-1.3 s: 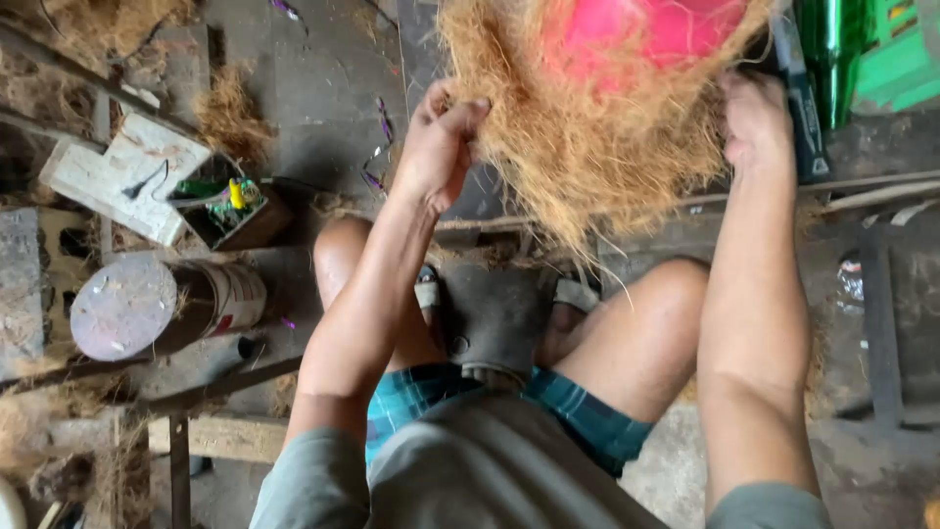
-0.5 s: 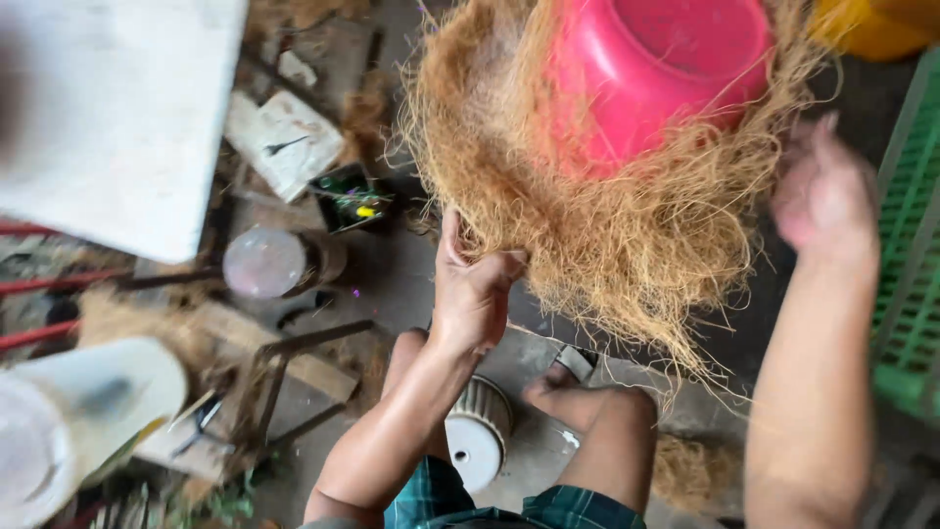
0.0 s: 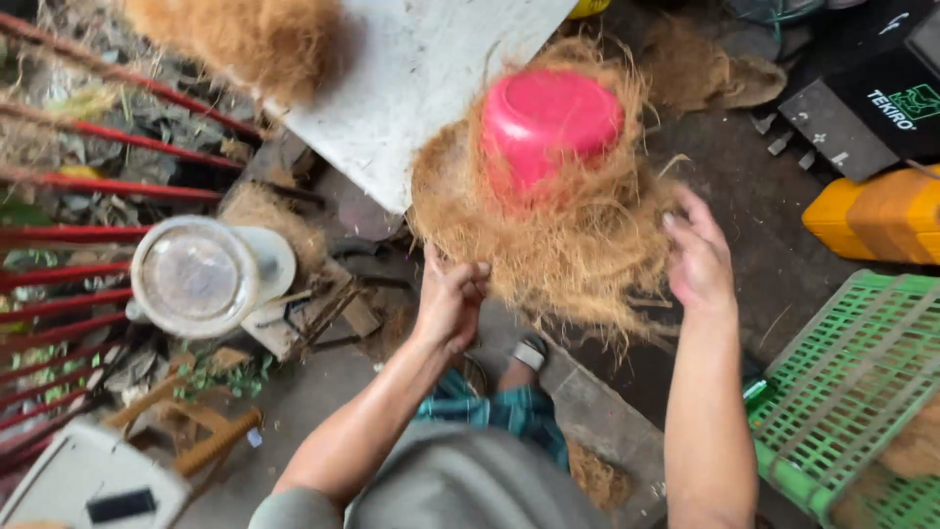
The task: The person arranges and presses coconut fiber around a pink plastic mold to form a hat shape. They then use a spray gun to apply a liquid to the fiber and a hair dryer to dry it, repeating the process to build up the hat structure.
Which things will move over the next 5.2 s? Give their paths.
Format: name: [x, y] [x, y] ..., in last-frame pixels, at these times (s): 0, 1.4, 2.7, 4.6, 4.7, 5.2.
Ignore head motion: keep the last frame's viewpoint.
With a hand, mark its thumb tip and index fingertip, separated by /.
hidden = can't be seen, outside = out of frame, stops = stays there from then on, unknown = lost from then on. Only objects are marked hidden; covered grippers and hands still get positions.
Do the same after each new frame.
pink hat mold covered with coconut fiber: [543, 184] outside outside stops
large pile of coconut fiber: [242, 32] [242, 32] [242, 32] outside outside outside
left hand: [487, 270]/[440, 234] [521, 111]/[492, 138] [378, 47]/[338, 52] [375, 30]/[309, 6] outside outside
right hand: [669, 217]/[679, 187] outside outside outside outside outside

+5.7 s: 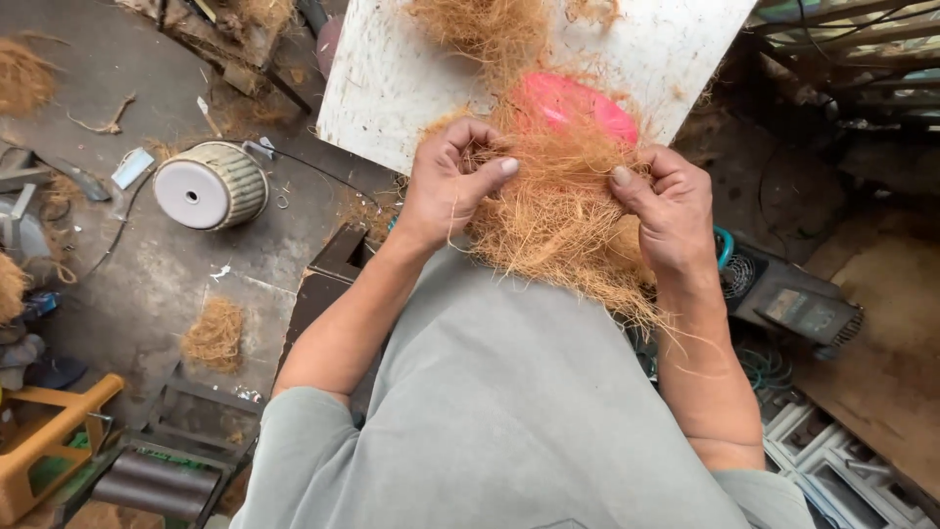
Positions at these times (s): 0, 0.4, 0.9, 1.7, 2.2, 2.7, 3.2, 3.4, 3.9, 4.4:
tuft of coconut fiber: [570, 165] [574, 169] [598, 165] [700, 141] [730, 133] [743, 131] [736, 131] [723, 138] [620, 168] [582, 171]
left hand: [516, 158]/[504, 138] [544, 160]/[526, 141] [554, 162]/[536, 118] [515, 173]/[513, 147] [523, 181]/[528, 196] [540, 191]/[554, 178] [520, 173]/[545, 182] [564, 197]/[561, 186] [529, 186]/[522, 191] [513, 166]/[500, 175]
right hand: [612, 164]/[615, 161] [627, 154]/[618, 179] [628, 148]/[631, 154] [670, 172]/[707, 128] [695, 175]/[730, 124] [704, 178]/[732, 120] [705, 185]/[737, 135] [684, 189]/[717, 138] [626, 193]/[645, 147] [601, 185]/[609, 173]

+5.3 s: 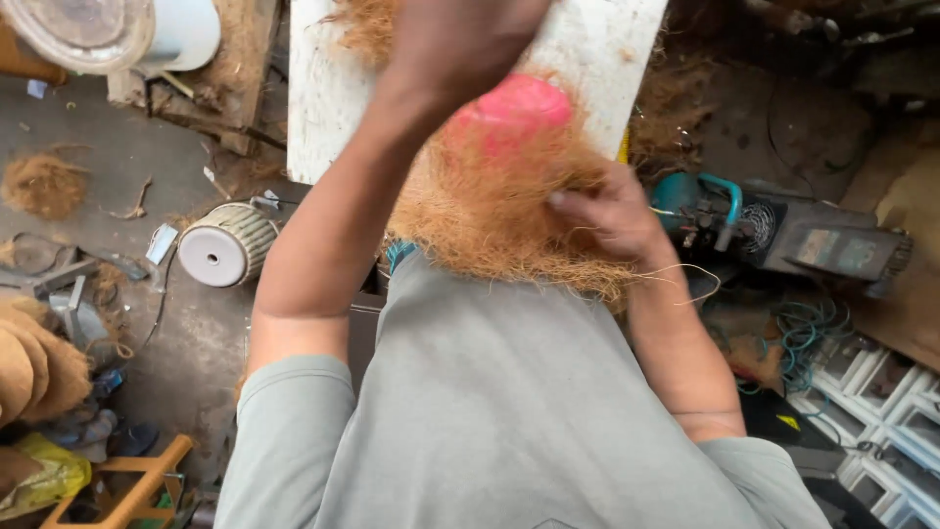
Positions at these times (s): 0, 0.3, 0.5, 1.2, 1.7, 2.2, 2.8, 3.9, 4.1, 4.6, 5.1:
tuft of coconut fiber: [529, 173] [546, 181] [553, 171] [485, 150] [504, 162] [530, 165] [535, 183] [513, 144] [501, 141] [491, 142] [483, 136]
right hand: [550, 197]/[549, 179] [560, 195]/[564, 174] [572, 181]/[578, 152] [528, 172]/[532, 152] [526, 170]/[528, 136] [552, 167]/[562, 146] [534, 205]/[567, 214] [543, 166]/[540, 147] [515, 174]/[505, 125] [514, 179]/[509, 126] [519, 178]/[512, 131]

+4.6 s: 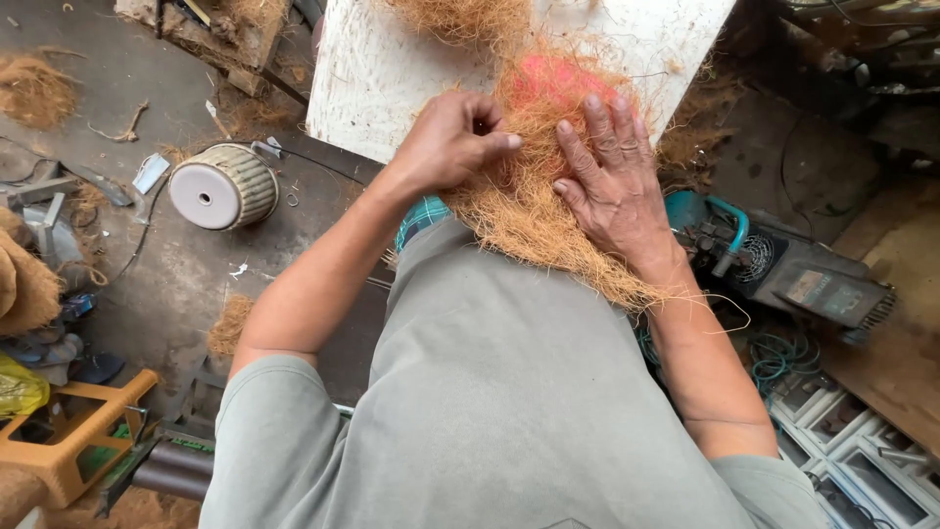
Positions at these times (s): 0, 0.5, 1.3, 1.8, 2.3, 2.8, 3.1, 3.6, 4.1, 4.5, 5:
large pile of coconut fiber: [463, 15] [463, 15] [463, 15] [463, 15] outside outside outside outside [530, 10] stops
tuft of coconut fiber: hidden hidden hidden hidden hidden hidden outside outside [760, 161] [632, 188] [624, 202]
left hand: [519, 141]/[494, 147] [479, 115]/[467, 104] [561, 231]/[635, 97] [532, 50]/outside outside outside outside outside unknown
right hand: [552, 181]/[561, 127] [557, 180]/[561, 132] [582, 209]/[614, 219] [681, 165]/[681, 166] [636, 31]/[638, 5] outside outside outside [785, 178]/[797, 167] [660, 183]/[667, 175] [640, 190]/[654, 179]

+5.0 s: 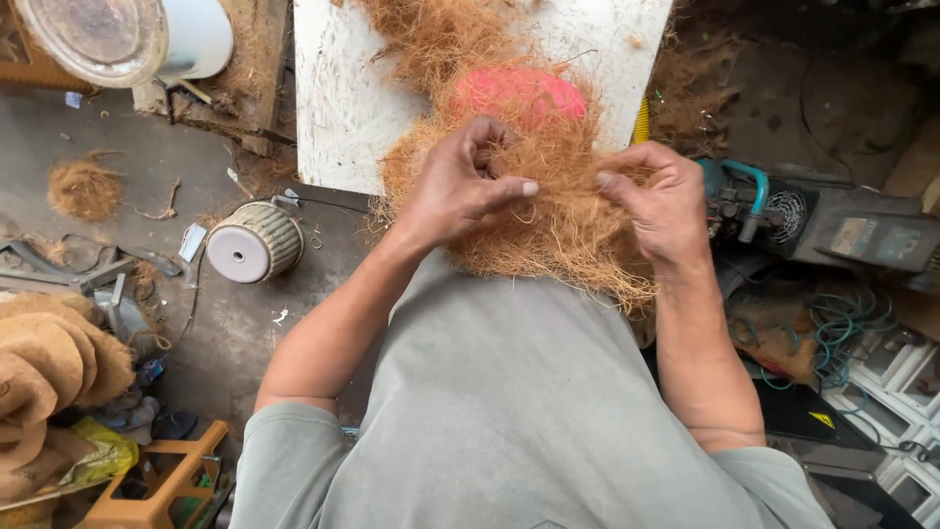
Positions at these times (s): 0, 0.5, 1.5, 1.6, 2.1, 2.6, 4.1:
pink hat mold covered with coconut fiber: [514, 165] [514, 165] [514, 165] [514, 165] [514, 165] [514, 165] [534, 158]
left hand: [534, 193]/[514, 151] [522, 190]/[515, 120] [554, 233]/[589, 161] [539, 219]/[573, 138] [557, 196]/[596, 169] [559, 189]/[577, 127] [422, 184]/[419, 166]
right hand: [588, 176]/[601, 162] [582, 152]/[583, 156] [591, 157]/[588, 159] [601, 153]/[590, 161] [595, 151]/[601, 164] [601, 160]/[616, 147] [651, 125]/[637, 121]

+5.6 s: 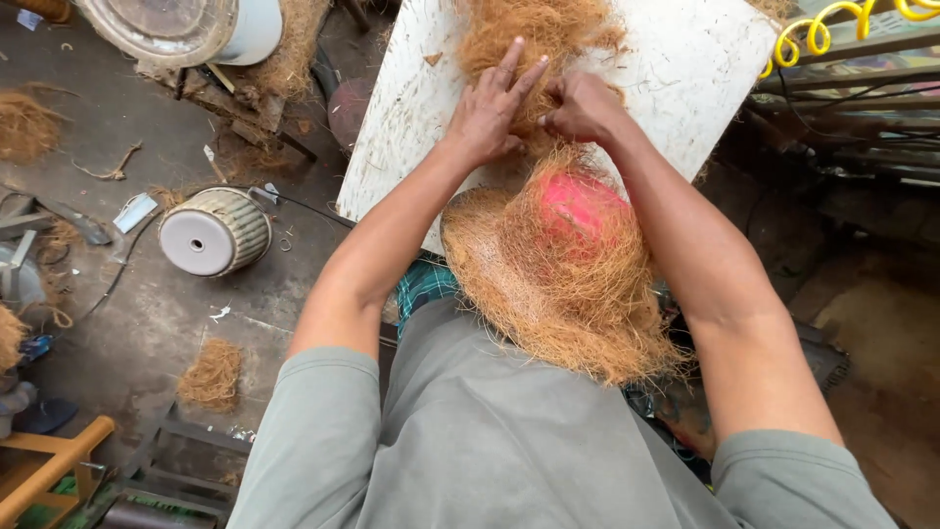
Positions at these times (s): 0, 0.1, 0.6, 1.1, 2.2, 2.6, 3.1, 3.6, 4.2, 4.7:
large pile of coconut fiber: [532, 44] [530, 42] [524, 47] [558, 165] stops
tuft of coconut fiber: hidden [544, 92] [789, 58] [679, 273] [620, 277] [622, 280] [613, 303] [593, 289] [624, 300] hidden
left hand: [504, 139]/[542, 62] [489, 112]/[531, 70] [465, 64]/[490, 50] [658, 285]/[681, 223] [615, 299]/[605, 250] [570, 279]/[564, 243] [575, 313]/[567, 224] [526, 280]/[548, 224] [597, 301]/[587, 301] [616, 327]/[641, 317]
right hand: [538, 124]/[549, 111] [546, 113]/[563, 115] [762, 63]/[777, 50] [708, 255]/[713, 266] [633, 279]/[640, 259] [648, 282]/[663, 280] [631, 302]/[648, 298] [626, 302]/[632, 302] [652, 314]/[659, 301] [606, 334]/[588, 324]

